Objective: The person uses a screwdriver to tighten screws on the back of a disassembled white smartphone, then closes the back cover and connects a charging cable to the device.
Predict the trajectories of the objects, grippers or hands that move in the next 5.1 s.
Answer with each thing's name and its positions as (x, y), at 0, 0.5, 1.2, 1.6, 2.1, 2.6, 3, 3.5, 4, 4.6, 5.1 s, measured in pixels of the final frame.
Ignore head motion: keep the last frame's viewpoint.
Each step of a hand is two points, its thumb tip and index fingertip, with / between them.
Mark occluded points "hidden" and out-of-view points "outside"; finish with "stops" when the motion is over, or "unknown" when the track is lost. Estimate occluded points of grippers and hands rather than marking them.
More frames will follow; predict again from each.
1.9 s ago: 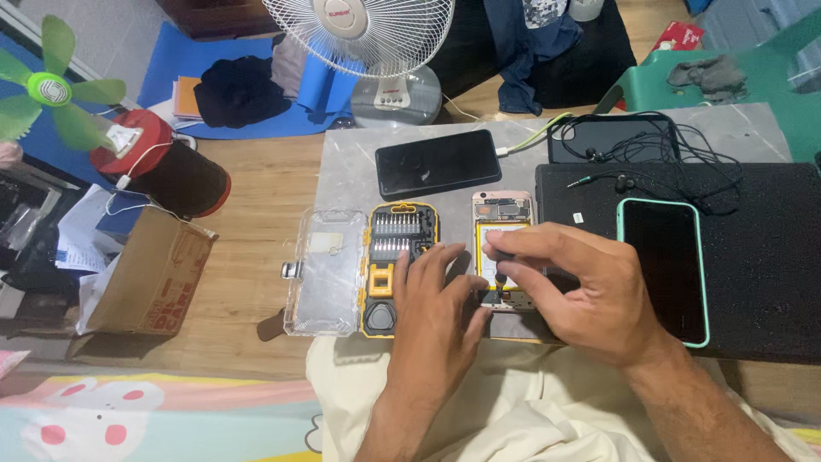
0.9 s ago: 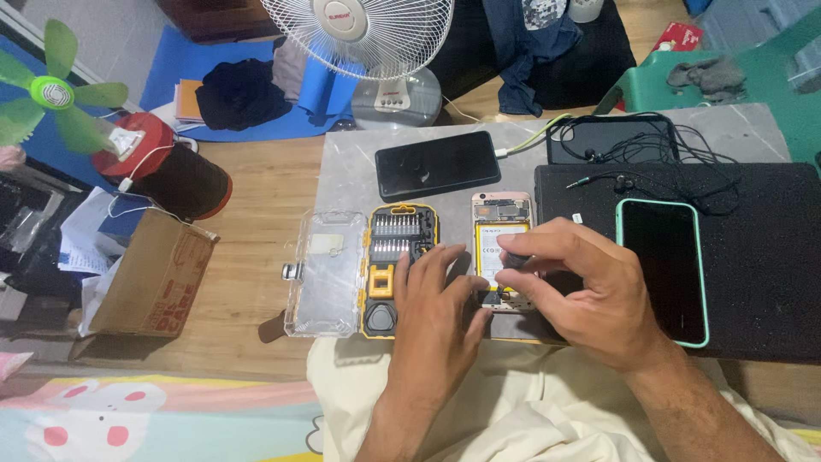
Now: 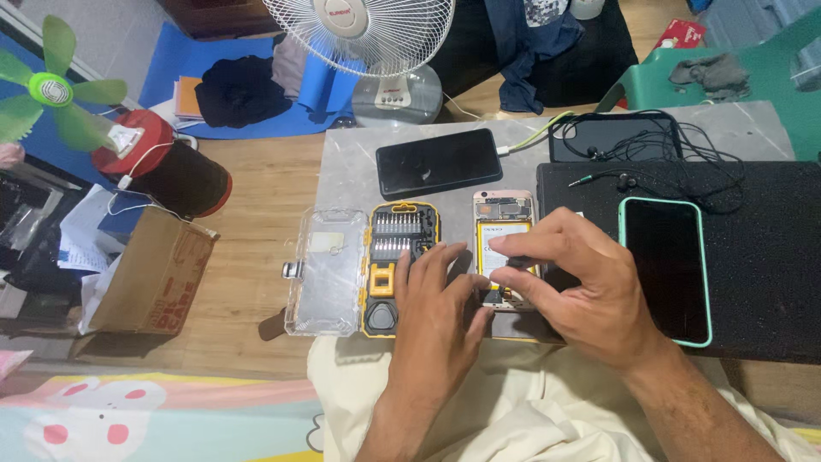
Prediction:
black and yellow screwdriver: (511, 269) (513, 268) (510, 269) (509, 278) (510, 273) (522, 267) (525, 273) (512, 274) (525, 281) (512, 269) (525, 264)
left hand: (489, 314)/(483, 281) (489, 315)/(481, 280) (490, 315)/(482, 282) (489, 314)/(482, 284) (492, 313)/(486, 283) (492, 315)/(486, 285) (501, 316)/(493, 278) (512, 297)/(507, 282) (476, 302)/(482, 275) (505, 295)/(502, 268) (485, 303)/(488, 276)
right hand: (499, 281)/(500, 246) (495, 280)/(498, 242) (498, 284)/(502, 243) (500, 283)/(501, 247) (518, 276)/(517, 232) (511, 286)/(518, 255) (496, 286)/(538, 272) (517, 283)/(508, 253) (499, 300)/(528, 279) (511, 278)/(503, 259) (509, 274)/(538, 260)

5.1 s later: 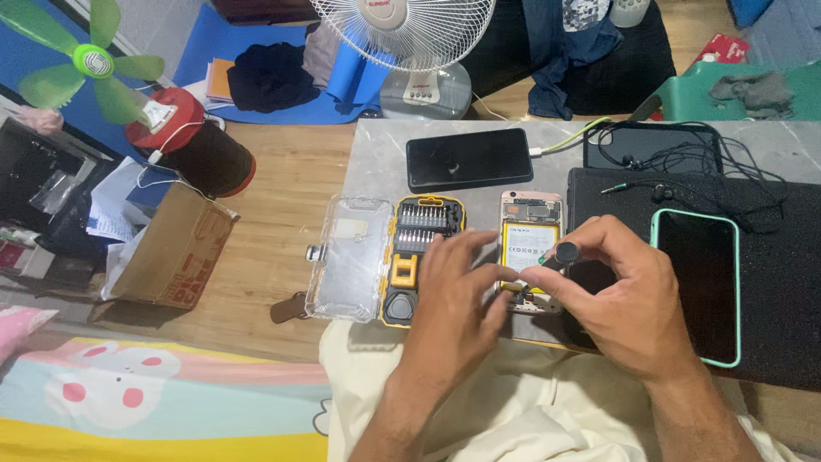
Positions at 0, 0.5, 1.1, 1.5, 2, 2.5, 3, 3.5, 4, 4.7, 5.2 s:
left hand: (504, 301)/(511, 275) (529, 293)/(528, 275) (507, 305)/(505, 279) (524, 296)/(526, 278) (501, 304)/(499, 275) (508, 309)/(504, 280) (508, 310)/(506, 274) (500, 319)/(491, 268) (524, 302)/(527, 273) (504, 313)/(497, 287) (494, 304)/(487, 276)
right hand: (532, 275)/(563, 263) (548, 278)/(545, 253) (533, 272)/(565, 262) (528, 284)/(556, 255) (533, 278)/(558, 266) (532, 278)/(554, 265) (531, 278)/(548, 248) (534, 280)/(552, 268) (525, 288)/(545, 240) (534, 281)/(553, 249) (544, 277)/(549, 262)

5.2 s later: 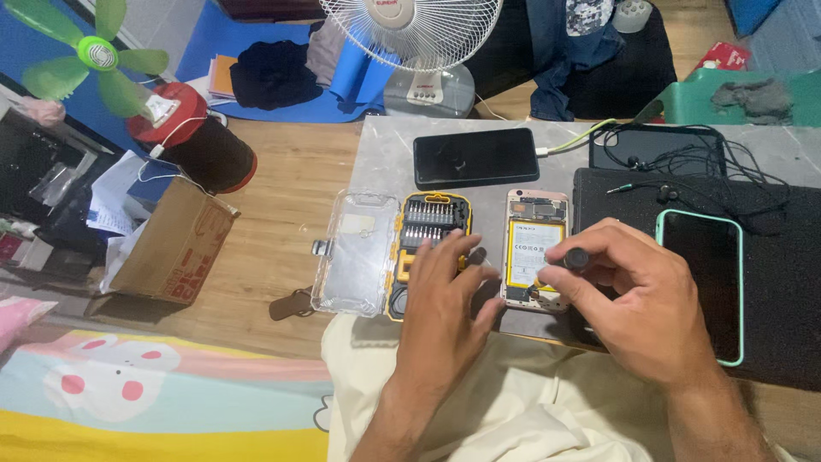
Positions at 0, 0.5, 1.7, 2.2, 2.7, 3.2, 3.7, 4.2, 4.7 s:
black and yellow screwdriver: (559, 268) (554, 268) (562, 265) (636, 251) (650, 256) (662, 254) (667, 253) (666, 251) (679, 246)
left hand: (499, 302)/(493, 275) (484, 286)/(495, 240) (487, 289)/(492, 259) (524, 311)/(523, 265) (564, 284)/(526, 212) (556, 255)/(523, 193) (555, 259)/(547, 191) (552, 266)/(522, 184) (557, 263)/(512, 184)
right hand: (550, 276)/(555, 261) (557, 277)/(555, 251) (549, 277)/(568, 259) (634, 258)/(655, 230) (656, 255)/(676, 233) (669, 254)/(689, 232) (676, 256)/(694, 237) (677, 254)/(695, 230) (695, 247)/(715, 231)

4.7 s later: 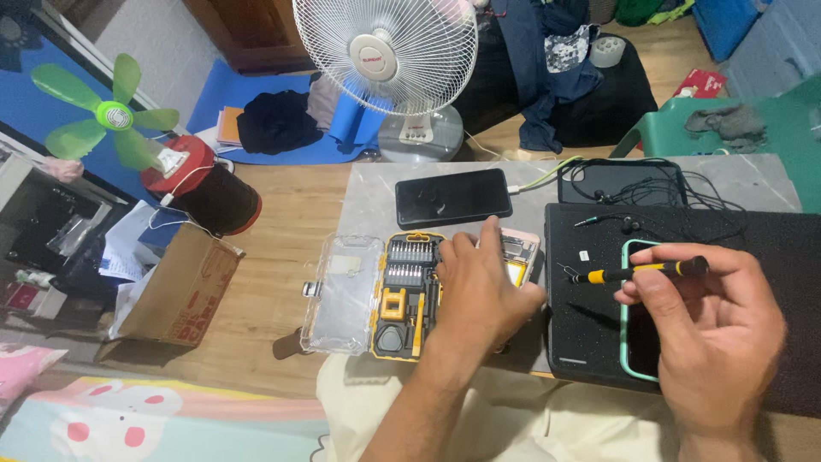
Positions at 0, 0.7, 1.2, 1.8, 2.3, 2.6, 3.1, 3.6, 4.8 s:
white smartphone with pink back: (500, 282) (486, 271) (494, 270) (474, 260) (461, 261) (462, 265) (467, 269) (468, 263) (501, 255)
black and yellow screwdriver: (635, 272) (555, 243) (562, 236) (564, 251) (511, 270) (512, 279) (520, 267) (516, 260) hidden
left hand: (533, 291)/(487, 217) (505, 255)/(478, 205) (514, 261)/(484, 203) (473, 237)/(475, 208) (439, 232)/(476, 234) (439, 235)/(482, 249) (446, 240)/(494, 249) (432, 242)/(491, 223) (474, 257)/(495, 248)
right hand: (649, 272)/(665, 257) (563, 245)/(570, 226) (572, 238)/(577, 224) (554, 271)/(563, 243) (520, 313)/(505, 286) (503, 327)/(492, 306) (513, 319)/(496, 300) (529, 280)/(522, 265) (540, 282)/(538, 253)

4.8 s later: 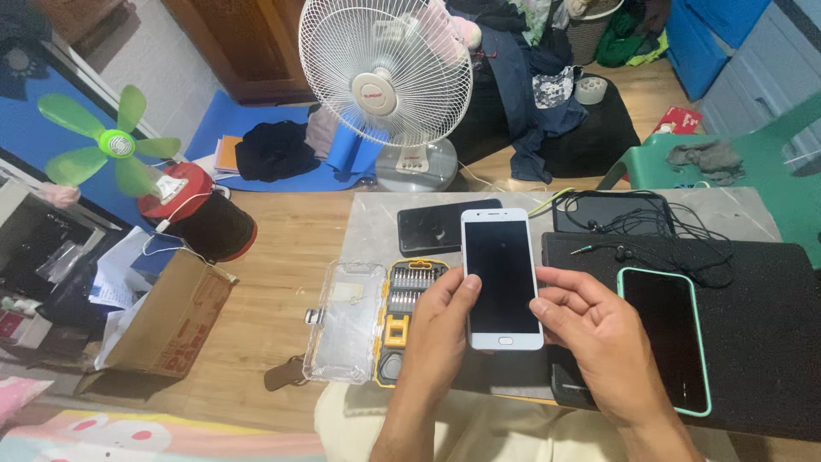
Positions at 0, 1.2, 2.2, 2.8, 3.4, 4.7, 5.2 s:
white smartphone with pink back: (500, 278) (493, 280) (482, 283) (497, 293) (523, 298) (533, 291) (529, 304)
left hand: (474, 280)/(493, 272) (485, 311)/(487, 278) (474, 290)/(470, 261) (470, 291)/(489, 276) (481, 307)/(502, 307) (537, 353)/(515, 299) (476, 285)/(532, 294)
right hand: (538, 305)/(535, 276) (549, 320)/(536, 288) (519, 340)/(522, 291) (542, 297)/(524, 287) (572, 253)/(564, 272) (572, 248)/(564, 258) (571, 255)/(559, 267)

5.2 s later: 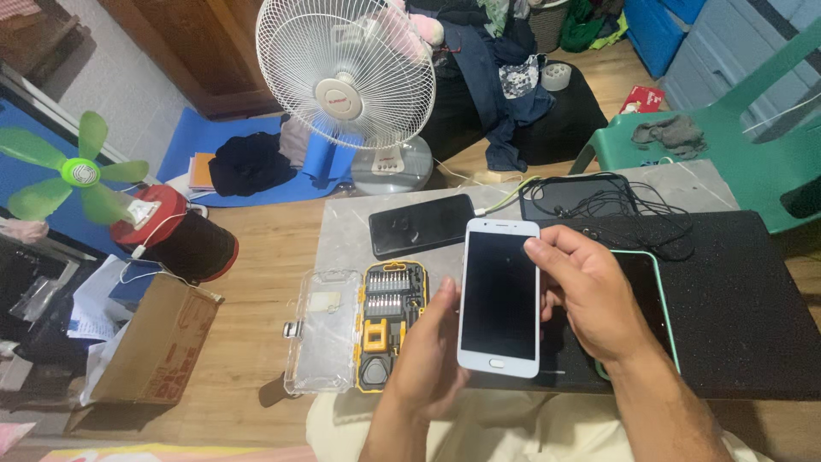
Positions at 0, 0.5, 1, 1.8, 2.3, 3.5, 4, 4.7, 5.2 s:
white smartphone with pink back: (500, 298) (479, 293) (471, 293) (473, 288) (474, 288) (471, 291) (474, 292) (484, 294) (489, 297)
metal SIM ejector pin: hidden (543, 287) (543, 287) (543, 287) (543, 287) (541, 288) (535, 295) (532, 264) (541, 262)
left hand: (448, 284)/(504, 287) (460, 291)/(488, 279) (461, 293)/(467, 272) (462, 290)/(472, 278) (464, 289)/(474, 277) (460, 294)/(470, 278) (463, 295)/(471, 281) (476, 291)/(489, 283) (476, 296)/(496, 283)
right hand: (536, 246)/(526, 258) (560, 222)/(557, 220) (548, 275)/(556, 260) (557, 271)/(564, 261) (552, 268)/(551, 259) (547, 302)/(559, 289) (544, 297)/(561, 296) (549, 267)/(544, 256) (557, 261)/(561, 249)

